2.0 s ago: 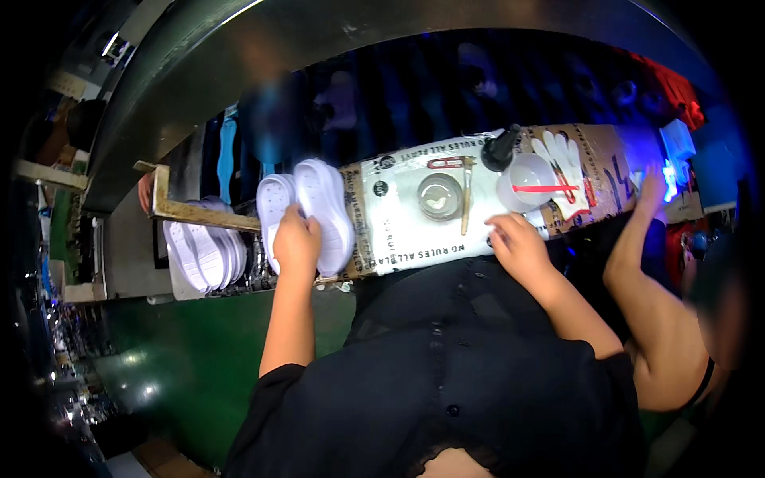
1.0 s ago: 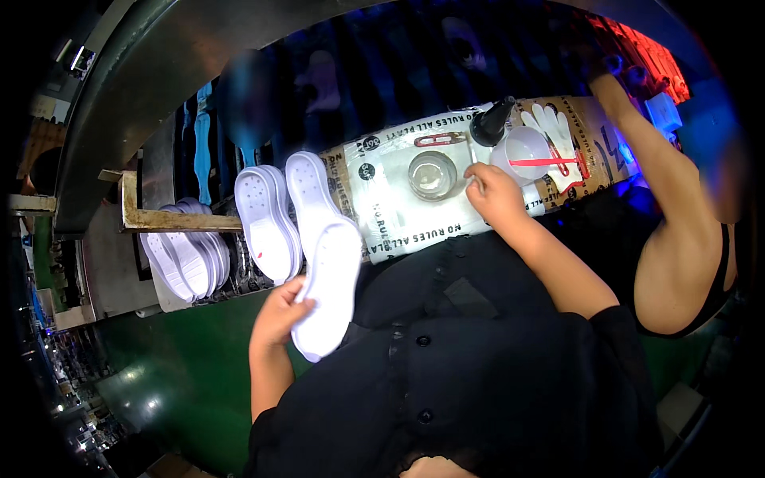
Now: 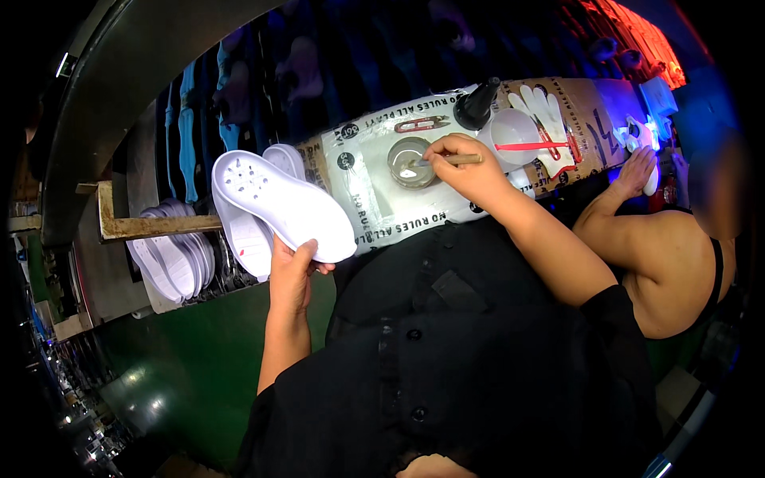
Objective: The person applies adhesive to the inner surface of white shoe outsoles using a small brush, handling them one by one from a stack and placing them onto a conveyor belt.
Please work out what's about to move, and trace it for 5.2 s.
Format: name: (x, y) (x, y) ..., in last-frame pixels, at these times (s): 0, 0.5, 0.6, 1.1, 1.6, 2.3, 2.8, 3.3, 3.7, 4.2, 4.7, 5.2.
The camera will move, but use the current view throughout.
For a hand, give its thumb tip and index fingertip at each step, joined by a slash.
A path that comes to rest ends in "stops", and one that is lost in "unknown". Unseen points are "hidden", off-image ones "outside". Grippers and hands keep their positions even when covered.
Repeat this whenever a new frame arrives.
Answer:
small wooden-handled brush: (449, 160) (463, 165) (471, 165) (480, 155) (462, 217) (454, 212) (466, 217) (460, 220) (462, 220) (483, 211) (480, 205) (494, 195)
white shoe outsole: (285, 207) (283, 188) (281, 180) (288, 158) (305, 160) (316, 178) (312, 201) (326, 217) (315, 182) (352, 182) stops
white shoe outsole: (285, 163) (285, 163) (285, 163) (285, 163) (285, 163) (285, 163) (285, 163) (285, 163) (285, 163) (285, 163) (296, 199) (292, 204)
left hand: (312, 242)/(303, 220) (313, 219)/(304, 202) (315, 212)/(304, 194) (328, 193)/(317, 175) (355, 204)/(345, 185) (361, 205)/(351, 179) (360, 213)/(345, 182) (368, 206)/(357, 160) (361, 211)/(353, 182) (352, 214)/(344, 197) (282, 217)/(273, 212) (291, 228)/(289, 207)
right hand: (434, 160)/(431, 158) (444, 167)/(440, 161) (447, 164)/(443, 160) (476, 138)/(456, 148) (440, 221)/(434, 210) (433, 212)/(433, 208) (441, 216)/(442, 211) (432, 220)/(438, 217) (437, 218)/(439, 215) (460, 207)/(460, 208) (458, 200)/(459, 203) (477, 179)/(467, 194)

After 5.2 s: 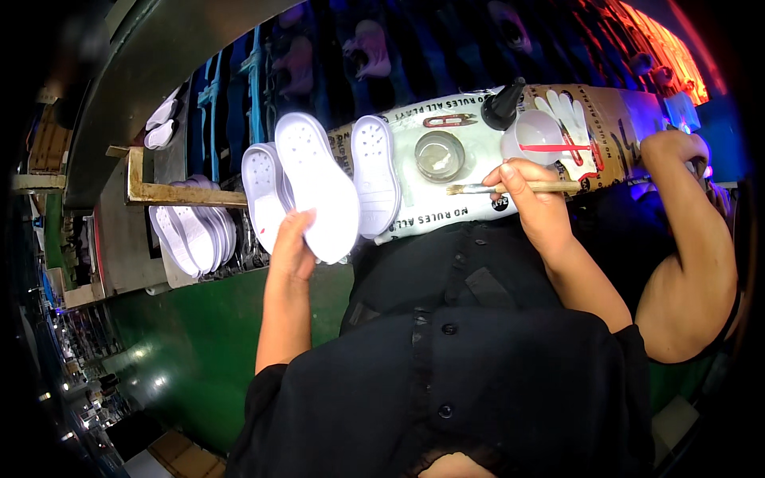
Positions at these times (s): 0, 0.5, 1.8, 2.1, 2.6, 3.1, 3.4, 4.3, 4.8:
small wooden-handled brush: (514, 188) (490, 218) (474, 221) (477, 208) (473, 218) (504, 201) (506, 197) (481, 151) (513, 160)
white shoe outsole: (318, 188) (331, 140) (332, 141) (328, 136) (337, 138) (370, 171) stops
white shoe outsole: hidden hidden hidden hidden hidden (315, 185) (315, 185) (272, 178) (323, 142)
left hand: (315, 210)/(315, 191) (374, 201)/(341, 169) (386, 197)/(370, 174) (382, 197)/(355, 172) (386, 199)/(359, 172) (359, 202)/(344, 183) (319, 234)/(300, 220) (297, 228)/(294, 214) (361, 187)/(342, 164)
right hand: (499, 171)/(489, 186) (465, 215)/(462, 214) (453, 216)/(454, 217) (458, 204)/(456, 207) (455, 211)/(454, 213) (490, 185)/(483, 196) (491, 182)/(483, 193) (455, 151)/(460, 150) (499, 148)/(488, 155)

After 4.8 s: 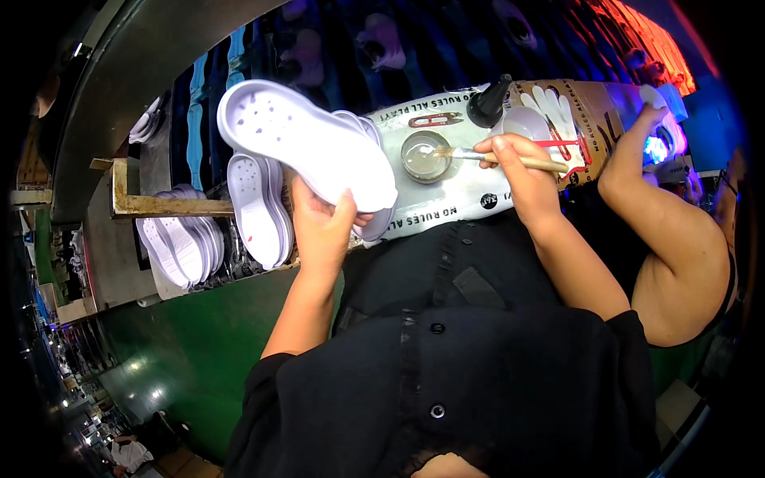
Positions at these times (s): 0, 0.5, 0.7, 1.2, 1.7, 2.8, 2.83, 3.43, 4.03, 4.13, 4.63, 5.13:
small wooden-handled brush: (502, 158) (464, 207) (471, 206) (457, 210) (467, 218) (492, 195) (493, 196) (482, 190) (458, 220) (459, 219) (445, 226) (470, 210)
white shoe outsole: (308, 146) (318, 136) (330, 143) (332, 138) (331, 135) (342, 131) stops
white shoe outsole with red mark: (256, 210) (256, 210) (256, 210) (256, 210) (256, 210) (256, 210) (231, 209) (236, 205) (265, 171) (268, 170) (244, 179) (246, 173)
left hand: (348, 191)/(329, 167) (371, 194)/(343, 171) (373, 199)/(352, 178) (375, 198)/(352, 177) (374, 196)/(348, 174) (275, 215)/(256, 202) (259, 220)/(238, 208) (288, 231)/(266, 211) (343, 221)/(292, 188) (346, 223)/(293, 191) (346, 222)/(285, 190) (335, 213)/(291, 185)
right hand: (488, 146)/(476, 154) (442, 204)/(446, 202) (443, 201)/(448, 200) (432, 204)/(440, 203) (435, 216)/(442, 212) (477, 179)/(471, 194) (477, 179)/(472, 194) (470, 170)/(457, 189) (427, 217)/(433, 215) (428, 218)/(435, 217) (419, 221)/(420, 223) (441, 204)/(438, 211)

